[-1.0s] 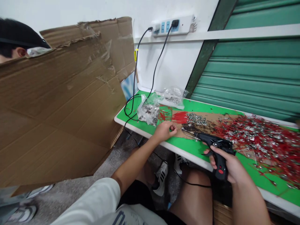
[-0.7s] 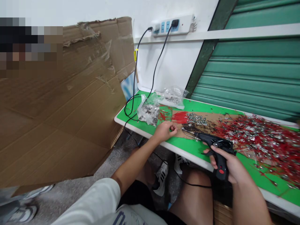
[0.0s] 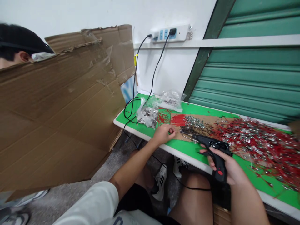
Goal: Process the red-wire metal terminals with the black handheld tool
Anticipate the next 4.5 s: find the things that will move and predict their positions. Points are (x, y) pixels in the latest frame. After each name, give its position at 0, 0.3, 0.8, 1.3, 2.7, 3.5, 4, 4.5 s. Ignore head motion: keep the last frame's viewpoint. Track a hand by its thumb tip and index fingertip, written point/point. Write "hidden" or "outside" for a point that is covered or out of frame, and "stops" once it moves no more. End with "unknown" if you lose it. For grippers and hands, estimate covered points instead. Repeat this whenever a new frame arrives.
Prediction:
black soldering gun: (215, 149) (215, 149) (214, 148) (214, 149) (240, 150) (244, 154) (252, 160) (242, 157)
red wire with metal terminal: (175, 131) (175, 130) (175, 130) (175, 131) (174, 131) (177, 131) (196, 131) hidden
left hand: (175, 132)/(173, 133) (175, 132)/(173, 133) (175, 132)/(173, 132) (174, 132)/(173, 132) (175, 132)/(173, 132) (176, 132)/(174, 132) (199, 132)/(197, 131) (233, 173)/(227, 165)
right hand: (207, 146)/(201, 150) (206, 146)/(201, 149) (205, 147)/(202, 152) (205, 148)/(202, 154) (246, 155)/(232, 146) (246, 158)/(237, 148) (255, 164)/(245, 153) (252, 160)/(232, 150)

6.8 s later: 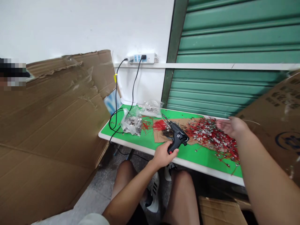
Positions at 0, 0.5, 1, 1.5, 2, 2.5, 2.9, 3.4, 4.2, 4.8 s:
black soldering gun: (177, 135) (181, 132) (197, 141) (197, 140) (196, 141) (196, 140) (196, 141) (193, 142) (185, 144) (184, 143)
red wire with metal terminal: hidden hidden hidden hidden hidden (164, 133) (159, 126) (158, 126) (157, 134) (156, 135)
left hand: (177, 150)/(173, 146) (184, 146)/(181, 146) (181, 147)/(179, 145) (169, 128)/(169, 125) (170, 128)/(169, 128) (165, 134)/(162, 134) (160, 128)/(159, 127) (158, 128)/(158, 128) (157, 136)/(156, 137) (156, 136)/(156, 137)

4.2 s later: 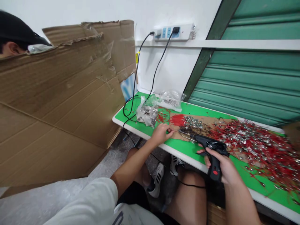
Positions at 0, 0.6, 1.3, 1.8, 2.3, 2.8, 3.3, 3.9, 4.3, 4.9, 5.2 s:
black soldering gun: (211, 149) (210, 148) (210, 147) (210, 147) (210, 147) (210, 148) (212, 148) (213, 149) (217, 150) (228, 154) (232, 155)
right hand: (204, 147)/(198, 149) (203, 147)/(197, 149) (202, 146)/(200, 151) (201, 146)/(201, 149) (202, 146)/(198, 146) (203, 148)/(197, 144) (203, 147)/(199, 145) (203, 148)/(199, 144) (210, 147)/(204, 144) (229, 153)/(221, 146) (232, 153)/(221, 146)

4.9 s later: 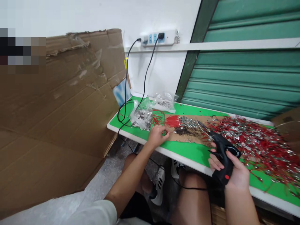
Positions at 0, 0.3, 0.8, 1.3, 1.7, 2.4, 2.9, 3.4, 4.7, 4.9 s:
black soldering gun: (223, 152) (226, 153) (228, 152) (236, 153) (235, 152) (234, 152) (233, 152) (231, 152) (207, 151) (207, 150)
red wire with metal terminal: (170, 131) (171, 132) (170, 131) (207, 134) hidden hidden hidden hidden hidden hidden
red wire with metal terminal: hidden hidden hidden hidden hidden (184, 125) (172, 123) (170, 121) (168, 134) (168, 134)
left hand: (169, 133)/(167, 134) (169, 133)/(169, 134) (168, 133)/(168, 134) (206, 137)/(208, 133) (188, 127)/(189, 127) (185, 127)/(183, 127) (173, 126)/(172, 122) (170, 121)/(169, 121) (167, 135)/(167, 136) (166, 135)/(166, 136)
right hand: (223, 151)/(215, 145) (226, 150)/(216, 145) (229, 151)/(219, 145) (240, 153)/(232, 143) (241, 153)/(231, 145) (239, 154)/(230, 146) (236, 153)/(228, 147) (233, 152)/(226, 147) (200, 149)/(196, 155) (199, 149)/(196, 154)

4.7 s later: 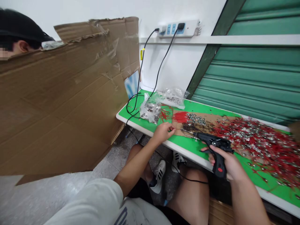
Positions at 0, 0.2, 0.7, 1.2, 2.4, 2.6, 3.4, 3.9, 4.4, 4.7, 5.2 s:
black soldering gun: (216, 147) (216, 147) (216, 147) (216, 146) (217, 146) (216, 146) (218, 146) (218, 147) (225, 147) (228, 149) (232, 149)
right hand: (208, 144)/(203, 150) (207, 144)/(203, 150) (208, 145)/(204, 148) (207, 145)/(203, 146) (207, 144)/(204, 147) (207, 144)/(205, 144) (208, 144)/(204, 143) (208, 144)/(205, 144) (221, 145)/(215, 143) (225, 145)/(218, 143) (234, 148)/(221, 142)

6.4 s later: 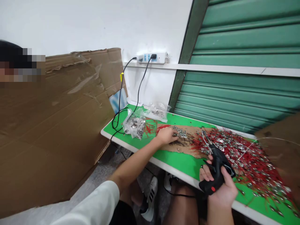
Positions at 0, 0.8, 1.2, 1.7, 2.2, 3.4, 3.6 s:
black soldering gun: (218, 165) (215, 165) (214, 164) (213, 164) (211, 164) (197, 159) (195, 159)
red wire with metal terminal: hidden (169, 141) (166, 139) (163, 130) (164, 128) (160, 143) (160, 142)
left hand: (177, 137)/(178, 134) (169, 142)/(168, 142) (167, 140)/(164, 138) (162, 132)/(163, 133) (164, 127)/(163, 128) (158, 145)/(160, 144) (158, 144)/(160, 144)
right hand: (222, 167)/(213, 158) (218, 166)/(210, 158) (216, 165)/(208, 158) (214, 164)/(206, 157) (213, 164)/(206, 158) (192, 158)/(188, 162) (189, 158)/(185, 161)

